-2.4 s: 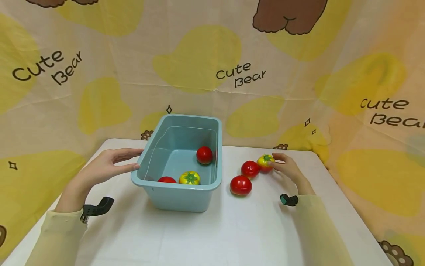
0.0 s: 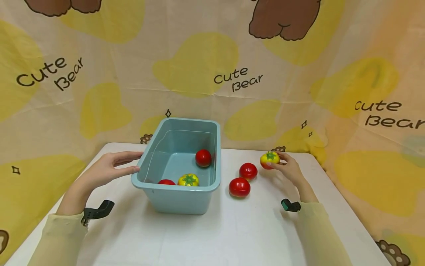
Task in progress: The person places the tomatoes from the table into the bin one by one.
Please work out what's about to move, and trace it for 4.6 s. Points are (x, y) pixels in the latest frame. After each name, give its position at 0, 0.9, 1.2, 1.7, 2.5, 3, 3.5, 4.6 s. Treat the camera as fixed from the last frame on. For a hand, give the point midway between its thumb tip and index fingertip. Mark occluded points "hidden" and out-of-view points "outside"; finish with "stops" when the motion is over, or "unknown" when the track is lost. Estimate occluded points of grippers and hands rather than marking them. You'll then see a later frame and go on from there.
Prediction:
red tomato with yellow top: (270, 160) (263, 146) (259, 140) (247, 132) (224, 125) (212, 124) (197, 125) (180, 163)
right hand: (270, 157) (262, 144) (258, 138) (246, 130) (224, 123) (212, 122) (197, 121) (181, 124)

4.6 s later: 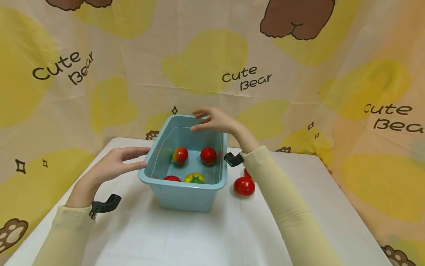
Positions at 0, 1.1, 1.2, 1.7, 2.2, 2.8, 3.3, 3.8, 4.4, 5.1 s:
right hand: (190, 121) (229, 130) (232, 131) (243, 139) (251, 147) (254, 157) (256, 163) (253, 167) stops

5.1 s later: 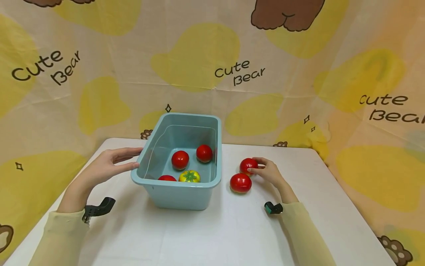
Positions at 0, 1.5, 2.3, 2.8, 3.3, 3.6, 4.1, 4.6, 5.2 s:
red tomato with yellow top: (248, 166) (251, 151) (242, 139) (230, 132) (216, 128) (210, 127) (203, 128) (191, 149) (192, 161)
right hand: (248, 164) (252, 149) (242, 136) (230, 129) (216, 125) (209, 123) (200, 123) (193, 121) (201, 122)

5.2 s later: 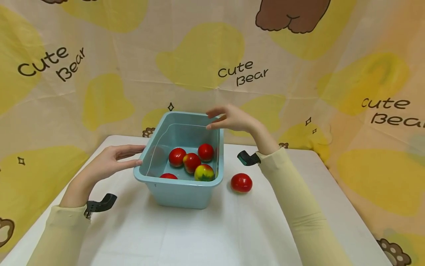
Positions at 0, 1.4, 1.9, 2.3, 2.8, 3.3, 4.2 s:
right hand: (204, 121) (244, 145) (246, 159) (247, 168) (244, 175) (238, 181) (240, 178)

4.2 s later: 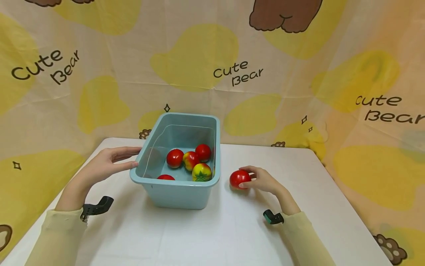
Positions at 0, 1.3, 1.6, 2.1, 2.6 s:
red tomato: (240, 180) (247, 144) (244, 138) (235, 129) (225, 123)
right hand: (237, 178) (245, 142) (242, 137) (234, 127) (223, 121)

